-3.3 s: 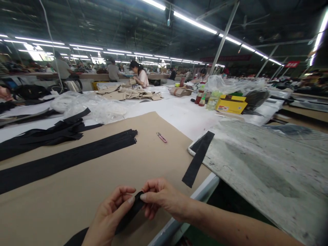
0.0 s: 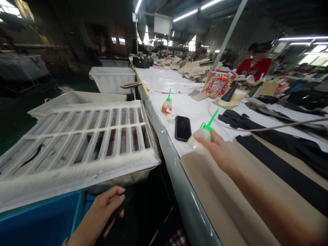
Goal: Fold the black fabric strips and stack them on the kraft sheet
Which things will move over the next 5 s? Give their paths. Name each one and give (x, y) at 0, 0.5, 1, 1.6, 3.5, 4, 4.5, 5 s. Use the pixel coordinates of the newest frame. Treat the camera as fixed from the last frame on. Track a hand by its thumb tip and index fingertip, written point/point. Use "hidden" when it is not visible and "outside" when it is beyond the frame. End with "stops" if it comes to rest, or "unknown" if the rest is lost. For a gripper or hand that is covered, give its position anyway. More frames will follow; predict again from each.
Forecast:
long black fabric strip: (117, 213) (123, 219) (123, 226) (130, 228) (132, 216) (146, 213) (159, 209) outside
clear squeeze bottle with green nozzle: (201, 137) (152, 243) (148, 245) (151, 244) (191, 215) (219, 128) (214, 132) (214, 132)
left hand: (129, 193)/(126, 199) (132, 202)/(132, 197) (135, 205)/(135, 199) (135, 207)/(138, 202) (142, 199)/(141, 201) unknown
right hand: (196, 138)/(198, 137) outside/(156, 242) outside/(154, 242) outside/(156, 235) (183, 219)/(188, 202) (209, 129)/(217, 125) (200, 174)/(196, 166) (196, 245)/(191, 233)

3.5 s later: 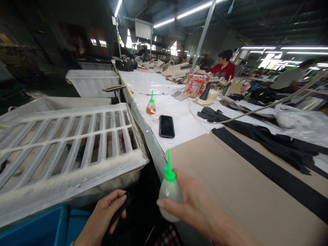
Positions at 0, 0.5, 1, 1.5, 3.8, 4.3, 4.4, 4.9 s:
long black fabric strip: (120, 210) (134, 205) (146, 200) (168, 226) outside outside outside outside
clear squeeze bottle with green nozzle: (171, 195) (196, 122) (192, 126) (192, 126) hidden hidden hidden hidden
right hand: (164, 199)/(169, 186) (188, 123)/(194, 120) (179, 161)/(177, 156) (175, 219)/(173, 211) unknown

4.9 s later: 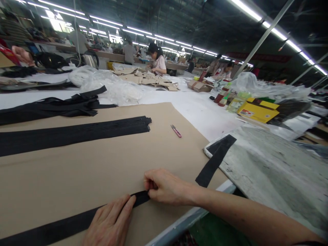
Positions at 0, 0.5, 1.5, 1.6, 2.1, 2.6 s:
long black fabric strip: (72, 224) (68, 226) (72, 223) (72, 224) (71, 224) (68, 230)
left hand: (127, 216)/(134, 199) (127, 212)/(137, 194) (118, 216)/(140, 195) (118, 216)/(140, 194) (118, 218)/(140, 196) (118, 221)/(141, 197)
right hand: (156, 192)/(151, 192) (152, 193)/(146, 193) (156, 194)/(143, 193) (157, 195)/(144, 194) (165, 192)/(152, 191) (165, 198)/(151, 197)

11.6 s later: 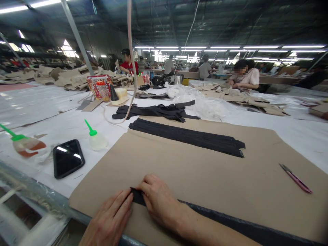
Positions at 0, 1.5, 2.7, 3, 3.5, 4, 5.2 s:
long black fabric strip: (205, 214) (220, 219) (232, 225) (231, 227) (227, 227) (224, 230) (249, 242)
left hand: (128, 213)/(134, 196) (126, 207)/(134, 195) (123, 204)/(150, 194) (121, 205)/(147, 194) unknown
right hand: (143, 192)/(136, 195) (152, 195)/(151, 199) (174, 210)/(172, 210) (184, 214)/(179, 212) (211, 225)/(206, 226) (217, 230)/(215, 231) outside

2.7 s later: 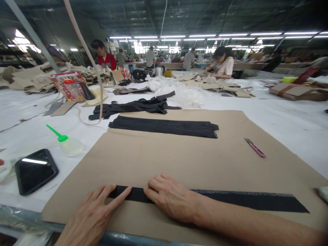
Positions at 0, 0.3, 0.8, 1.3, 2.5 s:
long black fabric strip: (202, 197) (203, 198) (198, 199) (196, 202) (214, 207)
right hand: (153, 197)/(151, 197) (162, 198)/(158, 197) (185, 201)/(182, 203) (190, 204)/(189, 205) (244, 213)/(238, 212)

